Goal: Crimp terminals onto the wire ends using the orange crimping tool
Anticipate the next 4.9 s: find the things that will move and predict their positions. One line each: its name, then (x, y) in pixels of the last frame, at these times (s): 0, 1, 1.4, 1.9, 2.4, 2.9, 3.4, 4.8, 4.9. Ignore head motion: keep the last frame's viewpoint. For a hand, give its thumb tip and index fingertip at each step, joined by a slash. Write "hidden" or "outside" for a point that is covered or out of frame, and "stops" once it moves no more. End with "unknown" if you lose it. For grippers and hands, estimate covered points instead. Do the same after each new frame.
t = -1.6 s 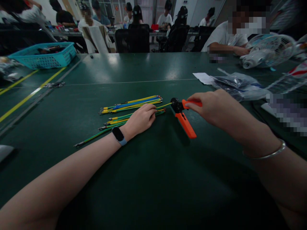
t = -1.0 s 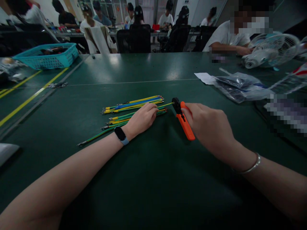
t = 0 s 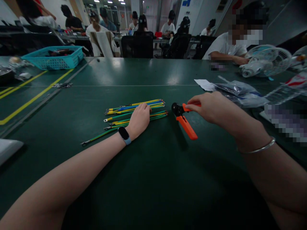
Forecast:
left hand: (148, 111)/(150, 113) (149, 111)/(149, 112) (150, 111)/(150, 113) (154, 112)/(152, 115) (155, 113)/(153, 115) (157, 114)/(155, 117) (158, 115)/(158, 116) (152, 113)/(161, 111) (152, 113)/(160, 111)
right hand: (187, 105)/(186, 106) (186, 105)/(186, 107) (185, 105)/(186, 107) (186, 105)/(186, 107) (186, 104)/(186, 106) (185, 104)/(187, 106) (185, 105)/(187, 107) (189, 114)/(185, 113) (190, 113)/(186, 112)

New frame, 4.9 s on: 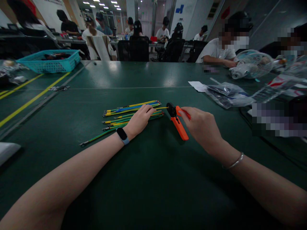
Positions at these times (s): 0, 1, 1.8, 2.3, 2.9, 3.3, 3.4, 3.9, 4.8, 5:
orange crimping tool: (177, 118) (176, 116) (176, 116) (177, 115) (181, 111) (181, 113) (181, 113) (179, 112) (176, 107) (176, 107)
yellow wire: (139, 114) (137, 115) (136, 116) (132, 112) hidden hidden hidden hidden hidden hidden
left hand: (148, 113)/(156, 112) (145, 114)/(152, 115) (153, 115)/(154, 115) (140, 111)/(147, 111) (142, 111)/(145, 109) (142, 110)/(144, 110) (142, 110)/(143, 109) (138, 109)/(142, 107) (143, 109)/(145, 109) (145, 109)/(147, 107)
right hand: (183, 112)/(180, 112) (178, 106)/(178, 108) (182, 108)/(189, 113) (183, 107)/(191, 111) (185, 105)/(191, 106) (183, 116)/(191, 115) (181, 116)/(191, 116) (178, 115)/(189, 116) (172, 108)/(187, 109) (171, 108)/(188, 110)

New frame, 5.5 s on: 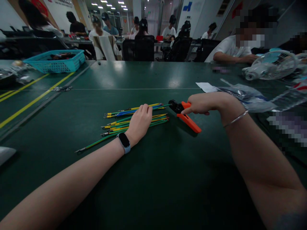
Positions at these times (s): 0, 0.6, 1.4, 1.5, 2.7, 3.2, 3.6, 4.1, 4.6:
right hand: (177, 113)/(197, 115) (177, 113)/(197, 115) (178, 113)/(197, 114) (178, 113)/(197, 115) (179, 113)/(188, 111) unknown

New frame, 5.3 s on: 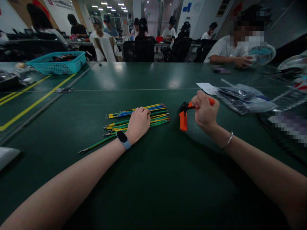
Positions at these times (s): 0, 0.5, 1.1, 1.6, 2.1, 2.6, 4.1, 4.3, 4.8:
orange crimping tool: (187, 111) (187, 117) stops
yellow wire: hidden hidden hidden hidden hidden (135, 112) (138, 113) (139, 116) (141, 118)
left hand: (149, 114)/(150, 115) (144, 111)/(147, 109) (144, 113)/(147, 112) (146, 113)/(147, 113) (145, 113)/(146, 113) (146, 113)/(144, 113) (149, 112)/(147, 112) (151, 115)/(151, 113) (153, 118)/(158, 113)
right hand: (197, 90)/(200, 107) (206, 90)/(208, 111) (209, 94)/(208, 115) (209, 93)/(209, 115) (207, 95)/(208, 115) (207, 93)/(208, 115) (207, 94)/(208, 114) (208, 93)/(208, 114) (203, 100)/(207, 118)

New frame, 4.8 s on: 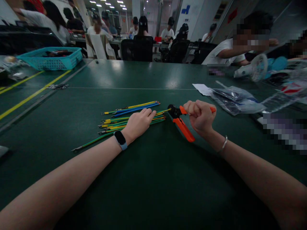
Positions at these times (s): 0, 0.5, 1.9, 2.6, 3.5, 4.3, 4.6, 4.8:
yellow wire: (138, 116) (138, 117) (136, 118) (136, 118) (134, 118) (131, 115) hidden hidden
left hand: (150, 117)/(155, 112) (148, 117)/(153, 112) (150, 116)/(151, 114) (151, 117)/(151, 115) (149, 116)/(150, 115) (144, 113)/(145, 112) stops
right hand: (197, 99)/(200, 117) (197, 111)/(200, 126) (192, 100)/(196, 117) (184, 108)/(191, 122) (180, 112)/(187, 124) (188, 104)/(195, 119) stops

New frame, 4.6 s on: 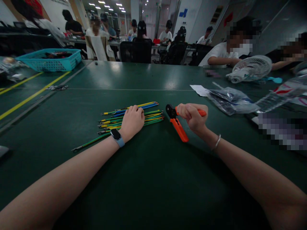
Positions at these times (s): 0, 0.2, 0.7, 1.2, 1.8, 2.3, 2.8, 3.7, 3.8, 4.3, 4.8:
blue wire: (135, 111) (135, 111) (135, 111) (135, 113) (137, 110) (141, 113) (138, 115) stops
left hand: (143, 113)/(143, 114) (143, 112)/(142, 113) (144, 113)/(142, 113) (144, 112)/(145, 115) (145, 113)/(146, 110) (146, 115)/(150, 114) (146, 115)/(147, 117) (152, 120)/(151, 121) (153, 120)/(151, 122) (152, 119)/(151, 120) (148, 115)/(149, 117)
right hand: (185, 105)/(191, 119) (184, 106)/(191, 119) (184, 105)/(191, 120) (183, 106)/(191, 120) (183, 106)/(191, 120) (183, 106)/(190, 120) (185, 103)/(191, 118) (184, 104)/(191, 119) (184, 104)/(190, 119) (184, 107)/(191, 121) (181, 113)/(187, 124)

